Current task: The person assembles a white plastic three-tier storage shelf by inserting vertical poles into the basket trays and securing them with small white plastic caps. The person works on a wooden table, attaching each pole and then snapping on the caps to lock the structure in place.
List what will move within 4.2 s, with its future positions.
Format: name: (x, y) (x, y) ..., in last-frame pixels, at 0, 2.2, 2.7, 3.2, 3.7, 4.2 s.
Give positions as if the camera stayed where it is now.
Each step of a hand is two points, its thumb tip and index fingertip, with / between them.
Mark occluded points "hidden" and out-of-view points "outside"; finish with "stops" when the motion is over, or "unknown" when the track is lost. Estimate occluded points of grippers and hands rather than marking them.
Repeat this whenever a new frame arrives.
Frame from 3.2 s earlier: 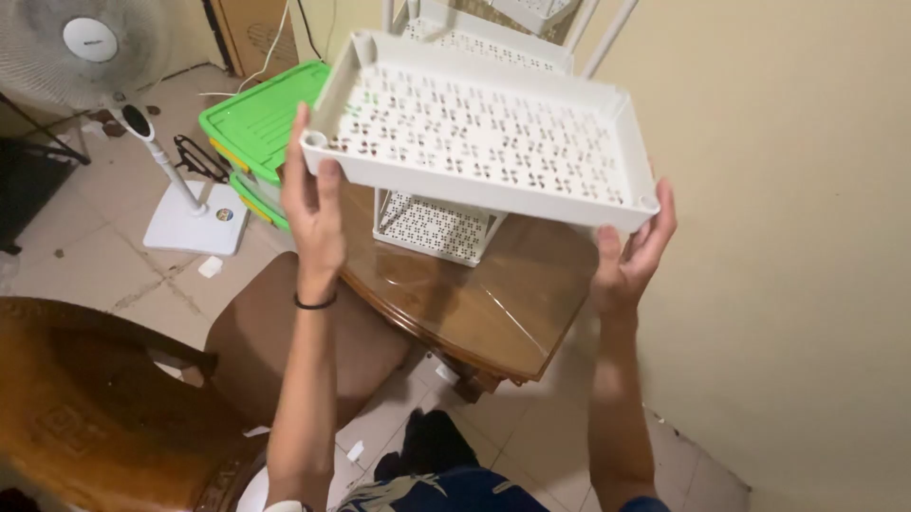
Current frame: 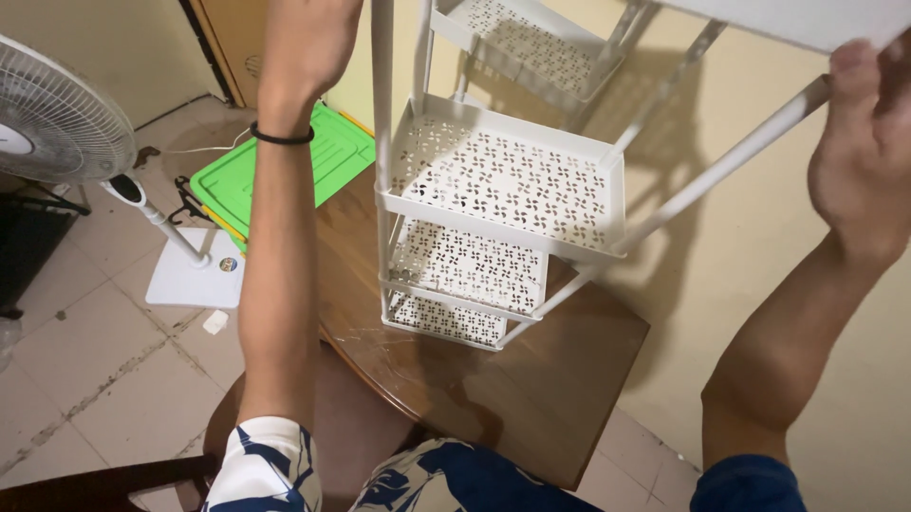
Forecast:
white perforated basket tray: (769, 14) (694, 8) (691, 4) (691, 3) (691, 9) (702, 16)
right hand: (857, 78)/(854, 71) (847, 121)/(820, 126) (842, 125)/(812, 128) (842, 121)/(814, 142) (837, 120)/(812, 137) (754, 136)/(889, 48)

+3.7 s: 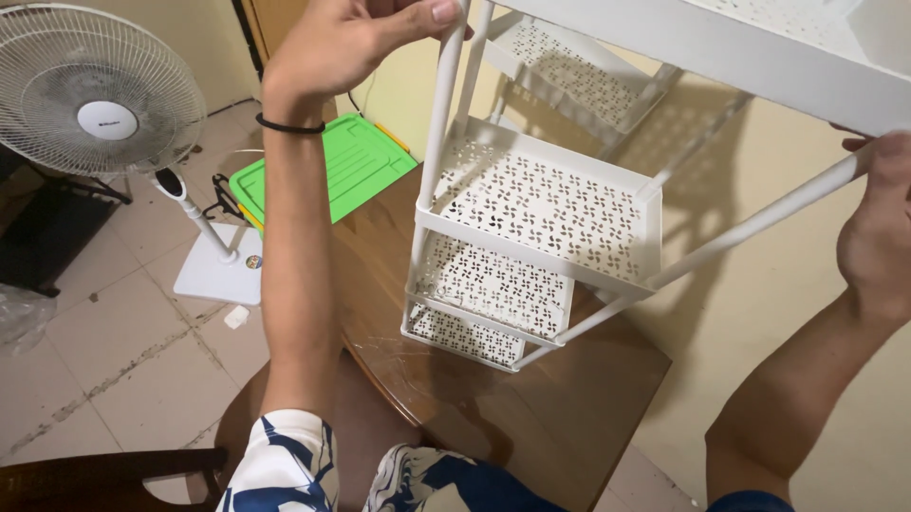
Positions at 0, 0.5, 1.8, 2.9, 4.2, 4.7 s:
white perforated basket tray: (740, 40) (755, 48) (649, 18) outside outside outside
white tiered shelf frame with poles: (524, 250) (532, 247) (541, 244) (544, 211) (546, 201) (526, 217)
left hand: (444, 13)/(452, 10) (632, 87)/(663, 6) (827, 102)/(856, 83) (844, 112)/(850, 100) (844, 124)/(837, 120) (831, 114)/(835, 109)
right hand: (891, 159)/(862, 174) (802, 170)/outside (787, 175)/(785, 157) (801, 125)/outside (834, 104)/outside (825, 130)/(842, 95)

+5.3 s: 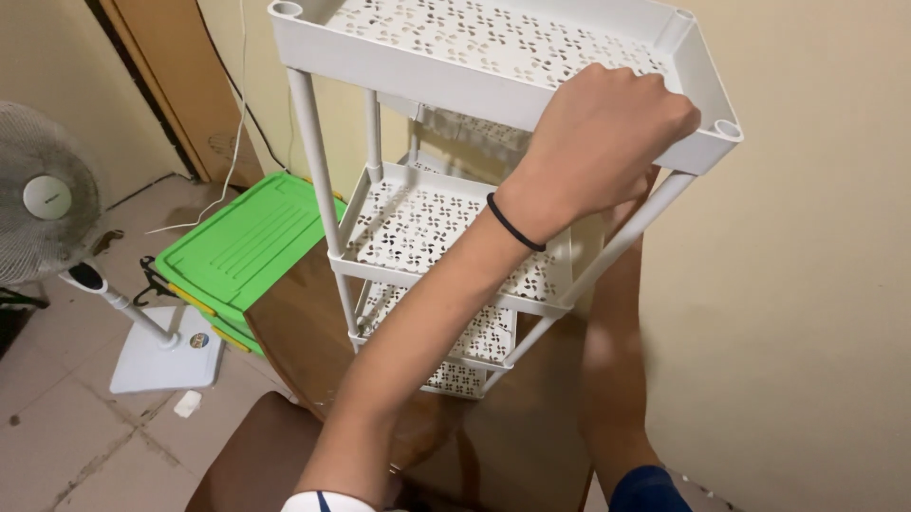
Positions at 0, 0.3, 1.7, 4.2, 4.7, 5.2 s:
white perforated basket tray: (505, 57) (518, 64) hidden (553, 183) (551, 190) (548, 198)
white tiered shelf frame with poles: (434, 270) (464, 288) (413, 388) (429, 380) (430, 382) (428, 397)
left hand: (629, 145)/(640, 142) (616, 160)/(629, 154) unknown
right hand: (624, 149)/(623, 127) (640, 156)/(639, 145) (542, 284)/(601, 241) (528, 265)/(625, 213) (527, 260)/(628, 207) (533, 256)/(635, 212)

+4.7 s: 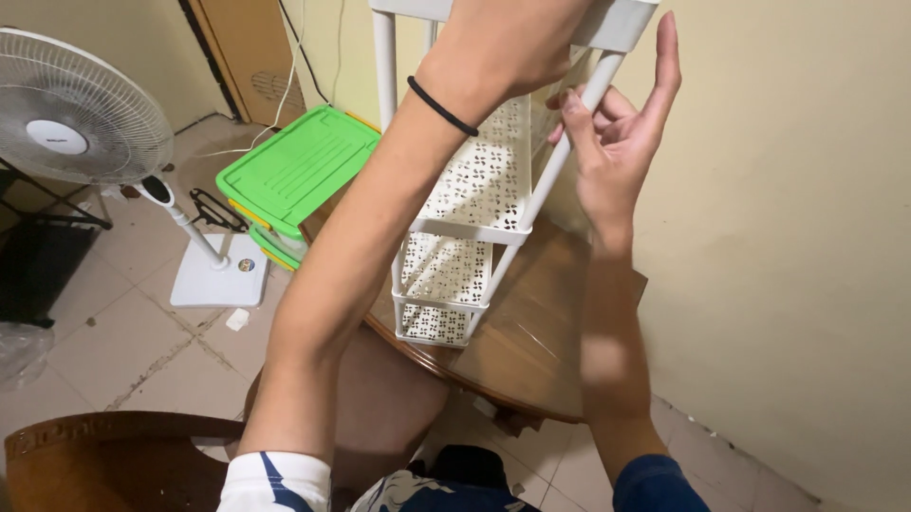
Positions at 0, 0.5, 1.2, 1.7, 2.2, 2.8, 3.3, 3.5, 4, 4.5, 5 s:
white perforated basket tray: (602, 15) (602, 10) outside outside outside outside outside outside outside outside outside
white tiered shelf frame with poles: (470, 220) (472, 219) (494, 177) (488, 162) (482, 178) (463, 197) (459, 204) (473, 207) (514, 196) (579, 158) (562, 142)
right hand: (571, 95)/(674, 38) (578, 88)/(687, 5) (582, 70)/outside (573, 75)/(620, 6) (569, 67)/outside (573, 92)/(647, 34) (583, 141)/(607, 114) (613, 127)/(638, 99) (657, 80)/(665, 58) (720, 56)/(752, 17) (647, 31)/outside

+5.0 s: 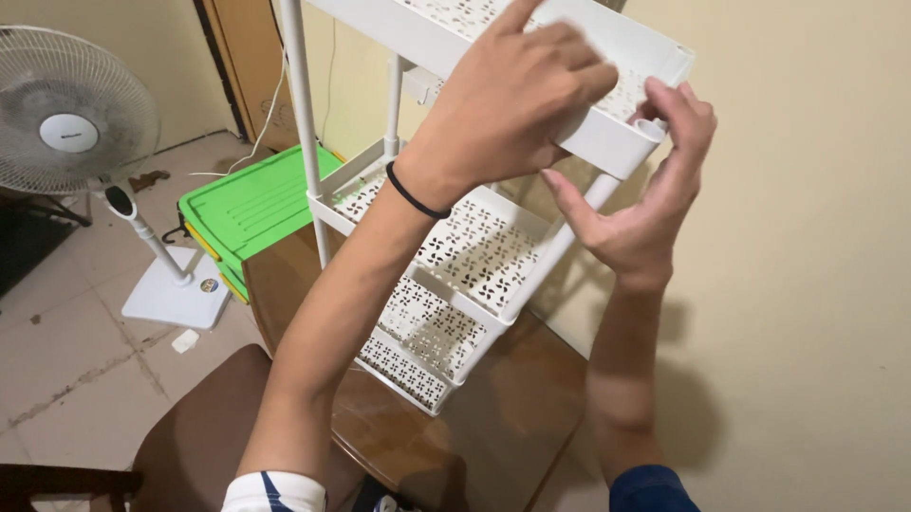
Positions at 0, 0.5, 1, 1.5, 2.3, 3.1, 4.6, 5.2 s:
white perforated basket tray: (527, 43) (498, 36) (481, 31) (483, 34) (535, 76) (549, 62) (546, 89) (555, 88)
white tiered shelf frame with poles: (448, 270) (461, 250) (456, 221) (453, 226) (444, 274) (426, 273) (429, 313) (432, 303)
left hand: (562, 101)/(581, 92) (567, 136)/(570, 123) (567, 136)/(561, 131) (564, 146)/(559, 143) (429, 98)/(389, 1) (284, 76)/(320, 70) (500, 240)/(495, 180) (445, 148)/(456, 83)
right hand: (548, 172)/(653, 94) (582, 169)/(636, 132) (569, 152)/(623, 138) (576, 159)/(623, 147) (575, 205)/(679, 161) (620, 165)/(700, 134) (504, 196)/(529, 116) (461, 223)/(535, 135)

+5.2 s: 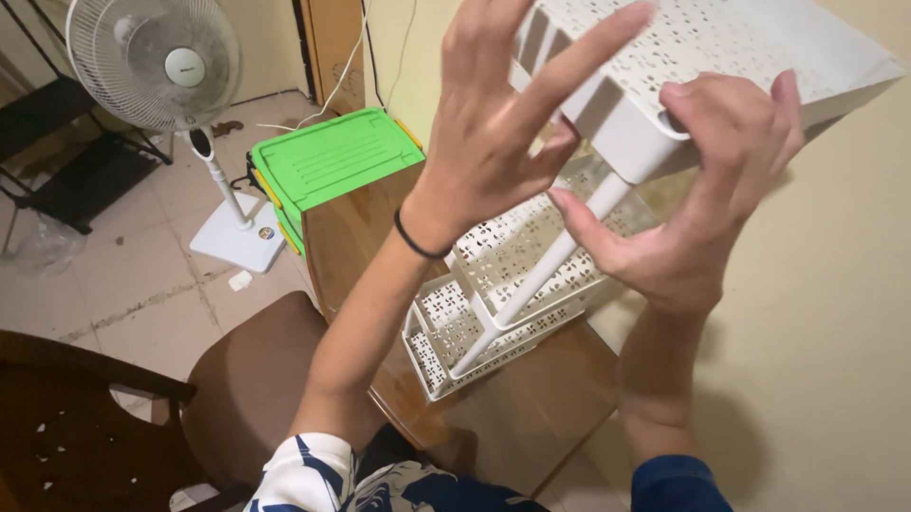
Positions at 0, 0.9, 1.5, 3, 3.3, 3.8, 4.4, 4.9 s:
white perforated basket tray: (705, 57) (652, 52) (670, 53) (672, 32) (637, 30) (632, 20) (592, 25) (615, 33)
white tiered shelf frame with poles: (527, 263) (510, 225) (514, 241) (520, 221) (505, 231) (510, 231) (474, 251) (476, 252)
left hand: (561, 112)/(604, 41) (612, 136)/(605, 123) (602, 138)/(605, 122) (565, 54)/outside (488, 16)/outside (505, 51)/outside (603, 202)/(625, 70) (616, 175)/(641, 80)
right hand: (565, 190)/(675, 103) (579, 184)/(649, 153) (575, 188)/(654, 140) (571, 174)/(649, 111) (565, 172)/(653, 134) (665, 161)/(762, 138) (711, 89)/(777, 56) (707, 81)/(777, 49)

